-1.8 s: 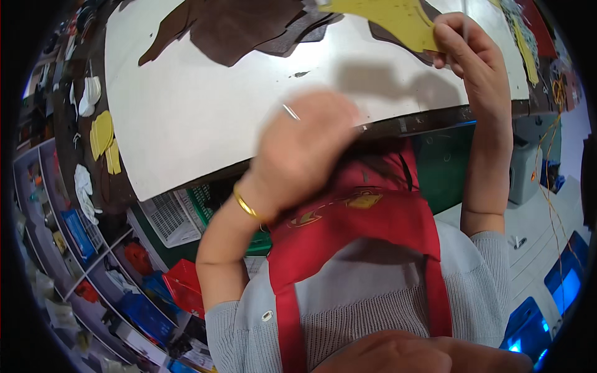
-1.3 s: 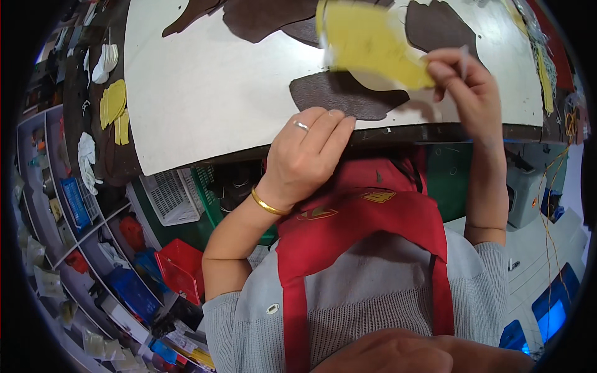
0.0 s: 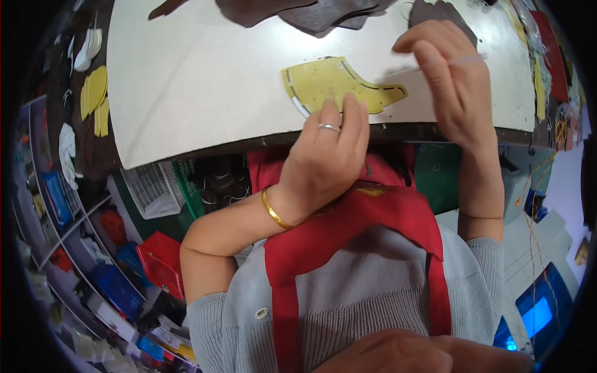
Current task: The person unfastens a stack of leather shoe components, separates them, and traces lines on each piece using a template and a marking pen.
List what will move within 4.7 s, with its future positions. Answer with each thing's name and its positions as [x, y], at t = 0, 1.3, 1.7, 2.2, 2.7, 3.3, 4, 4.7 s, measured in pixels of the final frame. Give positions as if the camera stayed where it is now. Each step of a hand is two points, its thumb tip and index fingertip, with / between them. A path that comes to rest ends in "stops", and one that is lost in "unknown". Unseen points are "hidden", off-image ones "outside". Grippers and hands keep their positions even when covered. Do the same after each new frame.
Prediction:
yellow shoe pattern template: [331, 86] [334, 82] [424, 32] [331, 81] [325, 82] [325, 84] [324, 83] [325, 78]
thin white marking pen: [448, 63] [426, 34] [477, 53] [399, 86] [406, 73] [419, 56] [385, 35] hidden
brown leather shoe piece: hidden hidden [447, 75] [446, 35] stops
brown leather shoe piece: [257, 8] [257, 8] outside [344, 109] [352, 107] hidden hidden hidden
left hand: [350, 133]/[359, 104] [353, 122]/[368, 100] [297, 49]/[295, 20] [309, 120]/[314, 110] [306, 123]/[328, 97] [337, 130]/[350, 103] [356, 125]/[370, 102] [347, 112]/[360, 97]
right hand: [402, 52]/[399, 43] [403, 60]/[405, 65] [463, 60]/[459, 56] [383, 82]/[381, 78] [393, 82]/[390, 73] [391, 51]/[380, 50] [354, 37]/[354, 40] [384, 68]/[387, 66]

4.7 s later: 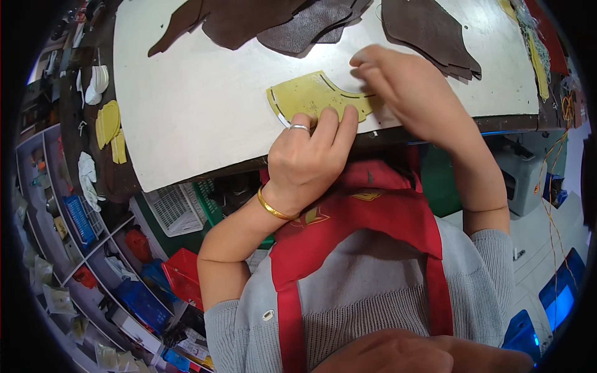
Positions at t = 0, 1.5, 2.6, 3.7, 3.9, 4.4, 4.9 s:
yellow shoe pattern template: [311, 97] [313, 95] [300, 103] [309, 97] [311, 94] [397, 29] [325, 96]
thin white marking pen: hidden [397, 66] [275, 82] [406, 73] [415, 47] [456, 46] [392, 94]
brown leather shoe piece: [243, 21] [346, 114] hidden hidden hidden [413, 64] [421, 31]
brown leather shoe piece: hidden [243, 38] [243, 38] [243, 38] [243, 38] [241, 28] [339, 125]
left hand: [337, 126]/[347, 110] [309, 136]/[327, 106] [355, 136]/[351, 106] [345, 125]/[357, 102] [345, 123]/[359, 99] [284, 73]/[277, 51] [307, 138]/[310, 127]
right hand: [365, 77]/[371, 74] [383, 77]/[382, 69] [268, 89]/[267, 71] [375, 78]/[391, 73] [376, 59]/[385, 59] [428, 62]/[429, 61] [368, 92]/[366, 89]

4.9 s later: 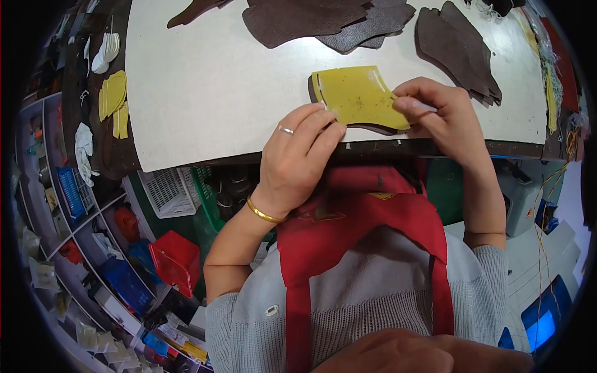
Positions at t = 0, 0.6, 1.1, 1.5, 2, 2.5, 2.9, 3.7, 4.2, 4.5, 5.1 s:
yellow shoe pattern template: [357, 96] [354, 96] [338, 96] [347, 96] [350, 97] [352, 87] [465, 29] [354, 102] [351, 104] [336, 118] [352, 102]
thin white marking pen: [423, 106] [431, 110] [399, 76] [380, 41] [447, 121] [394, 99] [519, 84] [429, 101] [449, 96] [334, 92] [429, 86]
brown leather shoe piece: [366, 128] hidden hidden hidden hidden hidden [460, 69] [471, 50] stops
brown leather shoe piece: [294, 22] [294, 22] [294, 22] [294, 22] [294, 22] [294, 22] [343, 83] [375, 133] hidden hidden hidden
left hand: [332, 136]/[339, 125] [334, 136]/[363, 110] [370, 151]/[374, 121] [375, 147]/[384, 121] [373, 145]/[389, 123] [364, 123]/[373, 109] [328, 114]/[329, 92] [336, 141]/[358, 118] [365, 150]/[377, 123] [380, 157]/[381, 135] [377, 141]/[391, 123]
right hand: [401, 100]/[398, 97] [414, 113]/[420, 106] [360, 90]/[365, 89] [348, 52]/[349, 48] [419, 110]/[434, 112] [401, 112]/[411, 99] [485, 69]/[481, 64] [416, 111]/[418, 104] [435, 80]/[427, 75] [319, 98]/[325, 90] [403, 84]/[397, 83]

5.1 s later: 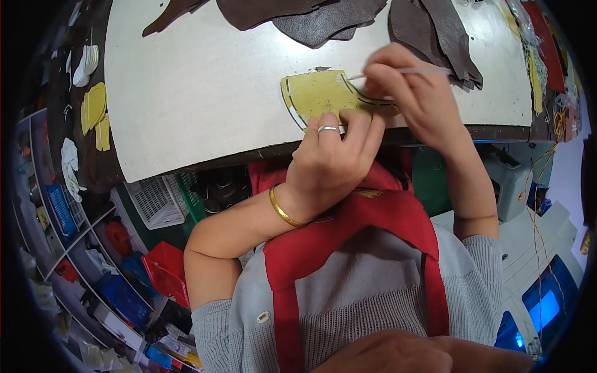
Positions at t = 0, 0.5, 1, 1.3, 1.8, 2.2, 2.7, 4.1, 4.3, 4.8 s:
yellow shoe pattern template: [325, 96] [322, 95] [427, 29] [356, 71] [326, 94] [328, 93] [293, 89] [329, 88] [394, 40] [328, 90]
thin white marking pen: [401, 72] [443, 84] [479, 55] [430, 84] [381, 98] [400, 108] [329, 86] [368, 89] [462, 74] [396, 94]
brown leather shoe piece: hidden hidden [412, 46] [414, 31] [414, 31] [414, 31] [414, 31] [414, 31] hidden hidden
gray-brown textured leather shoe piece: [319, 25] [319, 25] [326, 15] [321, 97] [353, 122] hidden hidden hidden [388, 67] [424, 34]
brown leather shoe piece: [258, 11] [258, 11] [258, 11] [258, 11] [258, 11] [258, 11] [258, 11] [258, 11] [258, 13] [339, 118]
left hand: [353, 133]/[366, 114] [346, 132]/[364, 111] [325, 68]/[327, 39] [314, 128]/[318, 116] [313, 135]/[326, 113] [317, 134]/[348, 108] [358, 147]/[362, 119] [339, 123]/[349, 110] [309, 72]/[312, 51] [310, 132]/[316, 120]
right hand: [374, 71]/[368, 72] [400, 82]/[405, 84] [460, 55]/[458, 54] [414, 73]/[408, 68] [375, 95]/[373, 86] [394, 103]/[400, 95] [303, 109]/[309, 99] [377, 97]/[385, 83] [431, 73]/[432, 70] [377, 89]/[373, 86]

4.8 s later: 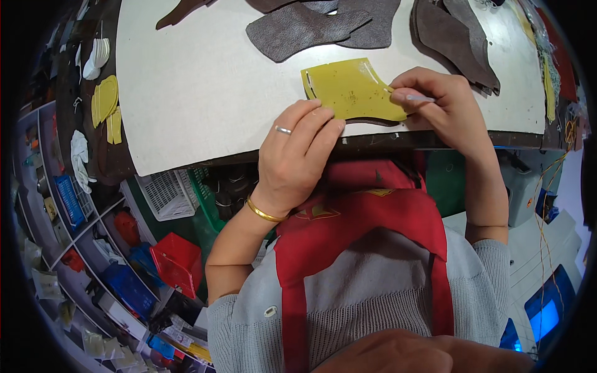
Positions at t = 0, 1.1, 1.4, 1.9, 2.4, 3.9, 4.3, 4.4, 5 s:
yellow shoe pattern template: [351, 90] [349, 93] [325, 115] [344, 94] [345, 94] [349, 89] [352, 89] [353, 89] [339, 86]
thin white marking pen: [418, 98] [466, 87] [325, 84] [401, 60] [453, 115] [405, 105] [421, 119] [445, 87] [341, 38]
brown leather shoe piece: [366, 121] [447, 36] [447, 36] [447, 36] [447, 36] hidden hidden hidden hidden
gray-brown textured leather shoe piece: [297, 31] [297, 31] [297, 31] [297, 31] [297, 31] [373, 121] hidden hidden hidden
left hand: [331, 131]/[339, 120] [356, 139]/[376, 113] [375, 150]/[379, 124] [380, 143]/[390, 119] [370, 141]/[396, 117] [332, 127]/[351, 107] [341, 128]/[372, 107] [344, 131]/[372, 108] [379, 138]/[384, 115]
right hand: [399, 91]/[396, 88] [432, 76]/[426, 65] [317, 101]/[316, 89] [368, 61]/[380, 57] [428, 106]/[443, 106] [397, 98]/[400, 92] [414, 102]/[423, 91] [428, 87]/[435, 79] [318, 41]/[327, 34]

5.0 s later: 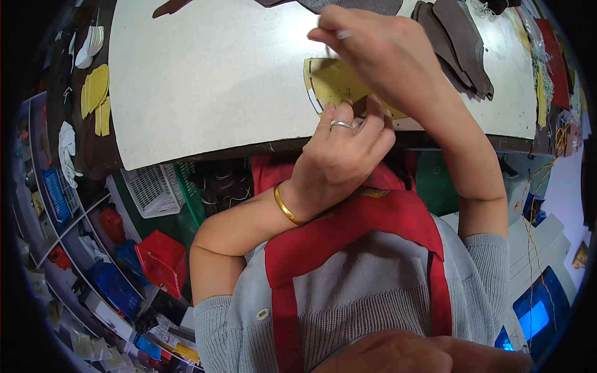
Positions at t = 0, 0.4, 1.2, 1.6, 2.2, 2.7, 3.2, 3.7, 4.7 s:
yellow shoe pattern template: [334, 84] [342, 88] [363, 74] [387, 58] [341, 87] [345, 85] [325, 85] [339, 88] [342, 87]
thin white marking pen: [340, 35] [404, 60] [410, 106] [407, 104] [404, 102] [419, 107] [392, 72] [398, 34] [447, 77]
gray-brown textured leather shoe piece: [364, 5] [364, 5] [364, 5] [355, 93] [356, 115] hidden hidden hidden hidden
left hand: [372, 137]/[378, 115] [368, 134]/[383, 113] [370, 112]/[381, 99] [328, 116]/[329, 106] [327, 127]/[338, 110] [321, 123]/[364, 97] [357, 141]/[368, 110] [362, 134]/[375, 112] [357, 126]/[382, 110]
right hand: [316, 37]/[325, 31] [373, 59]/[388, 60] [408, 100]/[417, 93] [440, 78]/[434, 72] [393, 95]/[391, 89] [410, 102]/[410, 92] [359, 82]/[355, 75] [342, 38]/[353, 39] [421, 74]/[411, 73]

